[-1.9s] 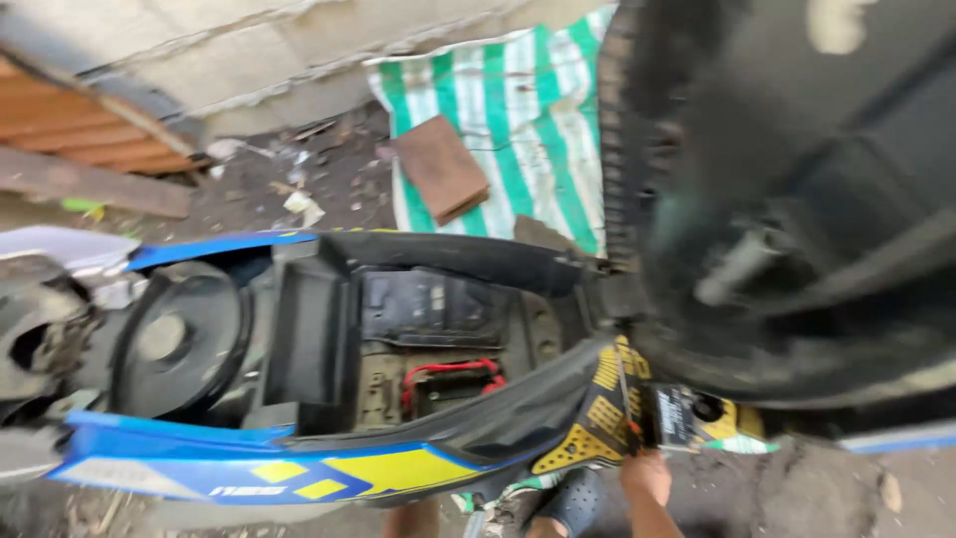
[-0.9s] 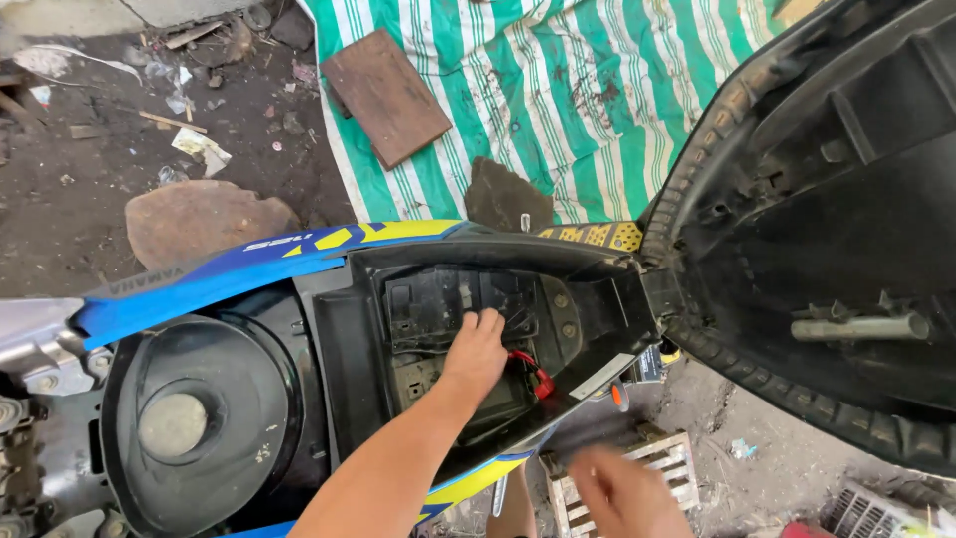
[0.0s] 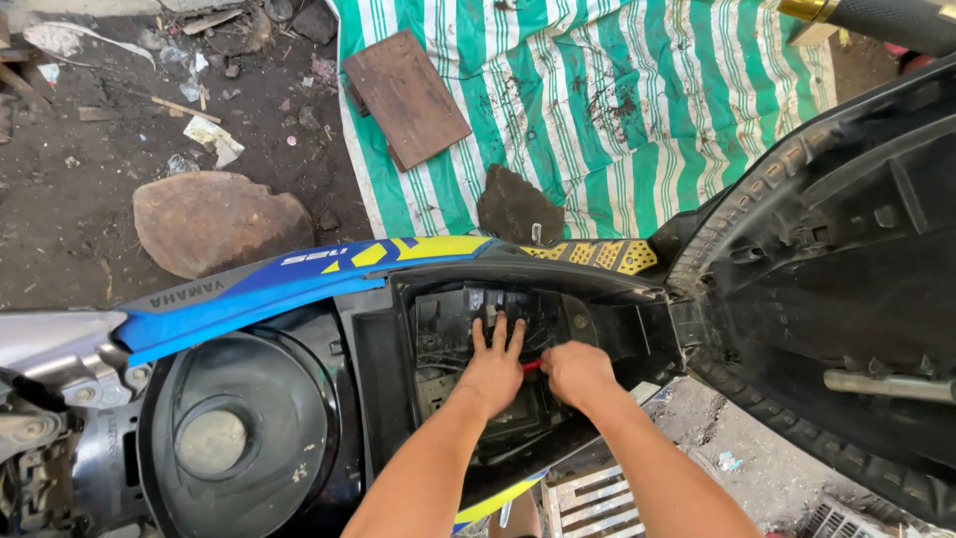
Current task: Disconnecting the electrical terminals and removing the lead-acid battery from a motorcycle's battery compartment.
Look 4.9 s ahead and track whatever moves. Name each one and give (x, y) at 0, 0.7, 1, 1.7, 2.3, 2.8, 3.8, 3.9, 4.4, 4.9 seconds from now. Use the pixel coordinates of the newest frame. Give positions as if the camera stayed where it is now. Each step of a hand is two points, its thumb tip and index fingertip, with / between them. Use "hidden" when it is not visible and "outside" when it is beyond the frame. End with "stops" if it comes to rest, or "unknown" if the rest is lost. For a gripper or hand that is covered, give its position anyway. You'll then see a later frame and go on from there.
red battery cable with fuse holder: (533, 365) (496, 390) (504, 373) (521, 395) (519, 372) (476, 440) (456, 444) (458, 443) (458, 444) (452, 412)
left hand: (507, 372)/(506, 360) (467, 414)/(506, 369) (493, 386)/(489, 395) (474, 424)/(486, 415) (482, 403)/(495, 360) (429, 441)/(431, 440) (430, 467)/(417, 454) (429, 467)/(419, 449) (420, 451)/(427, 442) (426, 433)/(414, 425)
right hand: (546, 368)/(548, 371) (509, 398)/(525, 400) (509, 392)/(511, 347) (552, 400)/(532, 388) (520, 355)/(507, 360) (511, 386)/(505, 383) (488, 431)/(502, 434) (484, 433)/(498, 435) (503, 449)/(515, 436) (516, 369)/(517, 385)

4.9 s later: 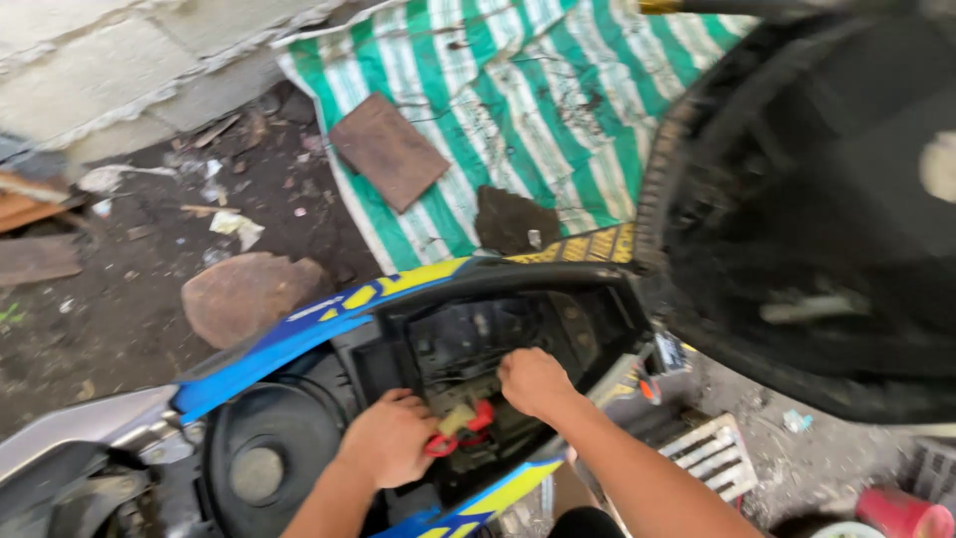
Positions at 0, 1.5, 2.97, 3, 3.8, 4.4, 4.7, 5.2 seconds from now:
red battery cable with fuse holder: (457, 427) (438, 418) (406, 401) (406, 401) (420, 408) (453, 407) (453, 402) (514, 364)
black plastic battery cover: (475, 336) (475, 336) (693, 442) (691, 433) hidden hidden hidden hidden
left hand: (438, 450)/(428, 446) (416, 432)/(409, 434) (390, 424)/(383, 414) (388, 424)/(383, 413) (404, 428)/(397, 424) (435, 412)/(425, 414) (441, 411)/(423, 429) (438, 412)/(449, 400)
right hand: (511, 377)/(517, 391) (616, 481)/(597, 470) (712, 482)/(706, 486) (701, 467)/(699, 474) (612, 458)/(612, 445) (619, 499)/(609, 480) (479, 467)/(489, 403) (478, 409)/(482, 409)

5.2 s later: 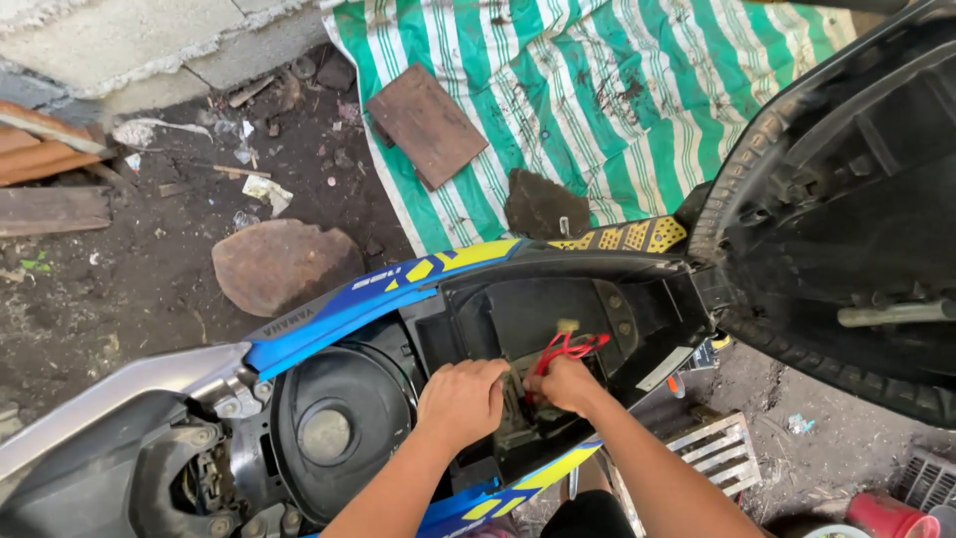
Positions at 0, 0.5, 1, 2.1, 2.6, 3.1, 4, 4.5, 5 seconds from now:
red battery cable with fuse holder: (565, 344) (534, 323) stops
orange and black screwdriver: (675, 384) (675, 384) (675, 384) (675, 477) outside outside outside outside outside
left hand: (496, 384)/(505, 374) (484, 389)/(495, 384) (480, 479)/(458, 470) (464, 472)/(448, 458) (487, 485)/(461, 454) (482, 476)/(465, 452) (481, 453)/(484, 424) (480, 512)/(474, 487) outside
right hand: (524, 385)/(527, 385) (602, 439)/(585, 406) (701, 483)/(688, 468) (673, 494)/(676, 497) outside outside outside outside outside

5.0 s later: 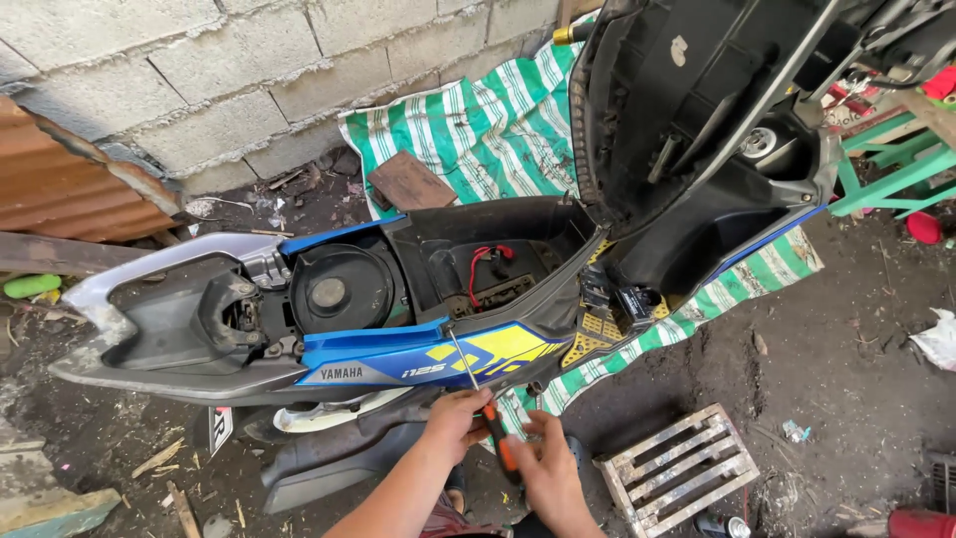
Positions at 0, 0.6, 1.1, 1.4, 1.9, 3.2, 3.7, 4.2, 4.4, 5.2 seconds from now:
orange and black screwdriver: (488, 409) (497, 404) (493, 400) (496, 400) (493, 400) (499, 410) (601, 418) (662, 447) (633, 337) (396, 146)
left hand: (490, 388)/(489, 395) (484, 371)/(485, 380) (484, 355)/(482, 368) (478, 363)/(487, 363) (458, 328)/(463, 331) (457, 337)/(467, 339) (454, 384)/(457, 377) (601, 457)/(582, 454) (580, 397)/(571, 424) (413, 192)/(413, 201)
right hand: (510, 435)/(525, 415) (514, 432)/(514, 440) (498, 405)/(495, 409) (488, 382)/(479, 394) (475, 392)/(497, 384) (478, 404)/(496, 395) (594, 435)/(602, 452) (653, 455)/(640, 452) (629, 354)/(612, 328) (387, 125)/(394, 114)

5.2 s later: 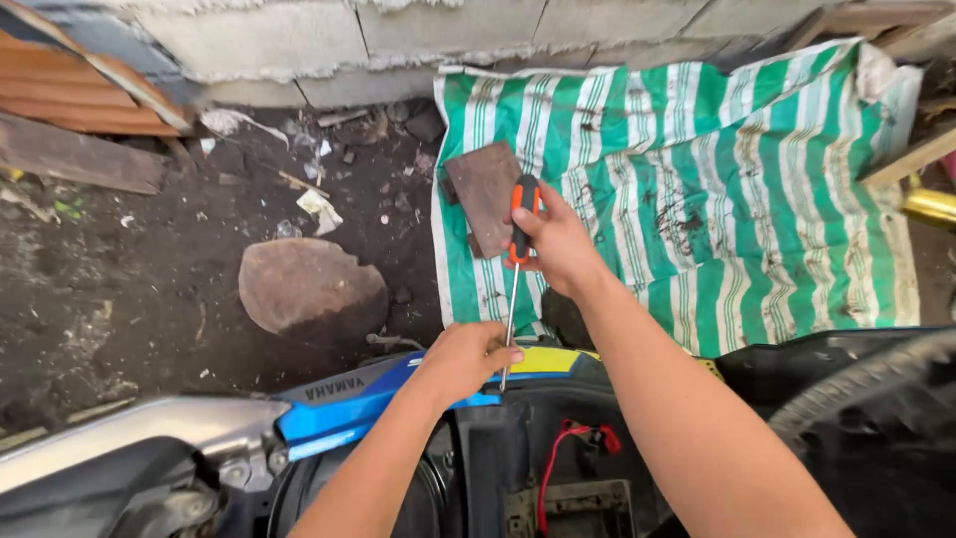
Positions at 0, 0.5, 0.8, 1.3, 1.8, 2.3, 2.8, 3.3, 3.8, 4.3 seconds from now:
orange and black screwdriver: (518, 254) (478, 265) (483, 267) (486, 268) (488, 260) (488, 268) (490, 265) (483, 263) (478, 264) (485, 262)
left hand: (517, 352)/(509, 355) (505, 363)/(485, 370) (504, 371)/(489, 372) (502, 377)/(486, 380) (507, 360)/(491, 364) (495, 354)/(489, 349) (502, 352)/(490, 354) (488, 356)/(487, 359) (497, 355)/(476, 358) (498, 367)/(486, 380)
right hand: (517, 211)/(533, 181) (467, 222)/(462, 212) (478, 225)/(470, 213) (479, 204)/(488, 213) (493, 188)/(473, 207) (475, 215)/(467, 216) (474, 237)/(469, 238) (475, 247)/(463, 252) (471, 248)/(466, 250) (479, 251)/(472, 251)

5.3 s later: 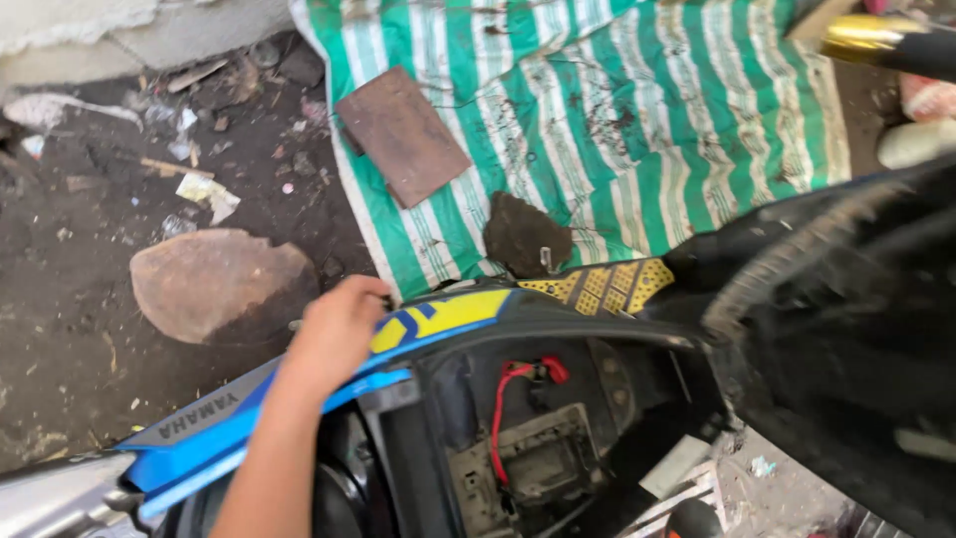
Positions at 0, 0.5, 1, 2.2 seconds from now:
orange and black screwdriver: (613, 459) outside (737, 519) (666, 430)
left hand: (370, 302)/(386, 292) outside (611, 505)/(573, 469) (589, 491)/(543, 485)

